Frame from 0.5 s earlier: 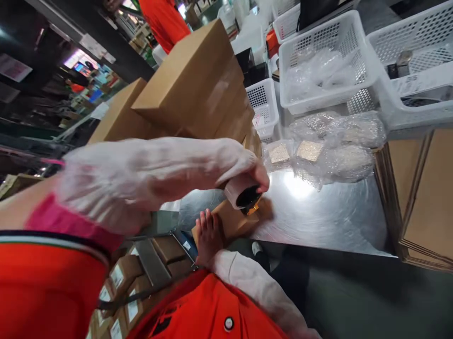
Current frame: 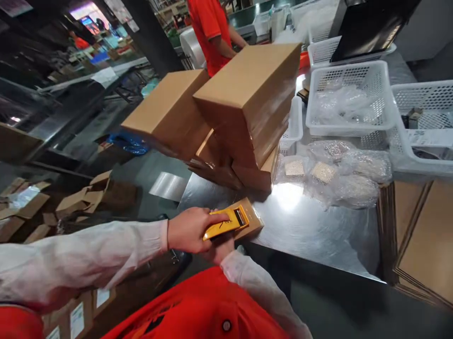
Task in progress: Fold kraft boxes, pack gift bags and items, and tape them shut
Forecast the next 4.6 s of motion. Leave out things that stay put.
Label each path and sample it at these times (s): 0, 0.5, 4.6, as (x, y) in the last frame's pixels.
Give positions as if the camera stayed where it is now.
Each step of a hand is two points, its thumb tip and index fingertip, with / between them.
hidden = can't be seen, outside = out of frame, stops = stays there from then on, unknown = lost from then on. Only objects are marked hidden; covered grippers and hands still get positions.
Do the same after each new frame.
yellow tape dispenser: (226, 222) (217, 227) (312, 268)
kraft cardboard box: (242, 222) (240, 225) (133, 101)
kraft cardboard box: (432, 240) (432, 240) outside
left hand: (207, 241)/(227, 219) (193, 248)/(217, 224) (323, 278)/(312, 275)
right hand: (199, 250)/(197, 234) (239, 196)/(248, 202) outside

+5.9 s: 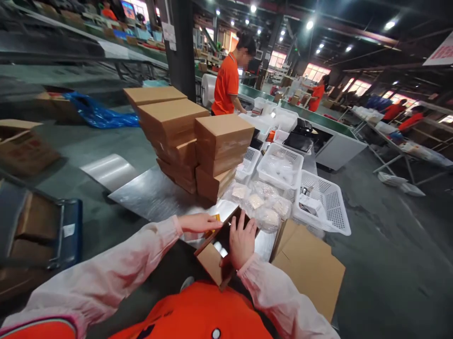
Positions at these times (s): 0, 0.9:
kraft cardboard box: (223, 252) (233, 240)
right hand: (231, 233)/(233, 216) (198, 263)/(209, 229)

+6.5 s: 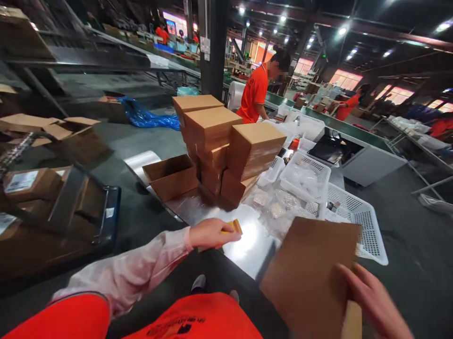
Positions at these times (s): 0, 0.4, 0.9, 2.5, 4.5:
yellow tape dispenser: (232, 228) (235, 228) (244, 206) (235, 223) (233, 246)
kraft cardboard box: hidden (240, 250) (244, 242) (253, 246) hidden
left hand: (241, 238)/(230, 243) (257, 223)/(241, 226) (244, 225)/(244, 221) (234, 233)/(230, 235) (215, 268)/(233, 246)

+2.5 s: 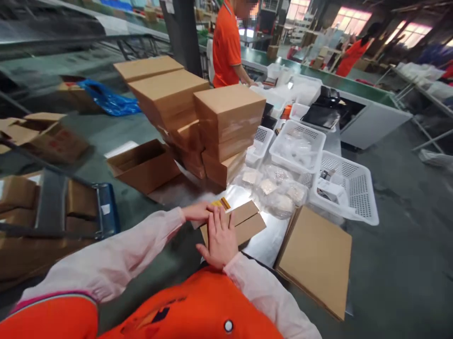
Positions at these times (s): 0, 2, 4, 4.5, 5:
yellow tape dispenser: (219, 205) (210, 231) (152, 229) (211, 233) (244, 203)
kraft cardboard box: (237, 226) hidden (158, 181) stops
kraft cardboard box: (317, 258) (317, 258) hidden hidden (250, 242)
left hand: (218, 215)/(216, 217) (187, 256)/(212, 230) (149, 240)/(153, 229) (198, 247)/(214, 230) (258, 209)/(240, 219)

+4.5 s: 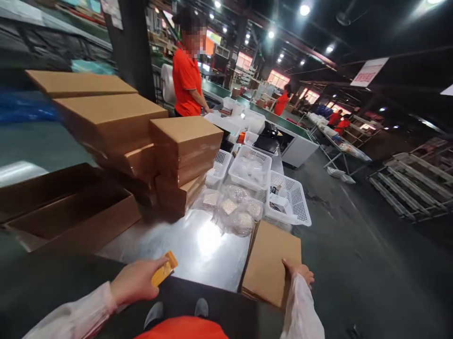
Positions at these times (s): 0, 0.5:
yellow tape dispenser: (164, 269) (205, 225)
left hand: (147, 292)/(168, 265) (219, 229)/(201, 243)

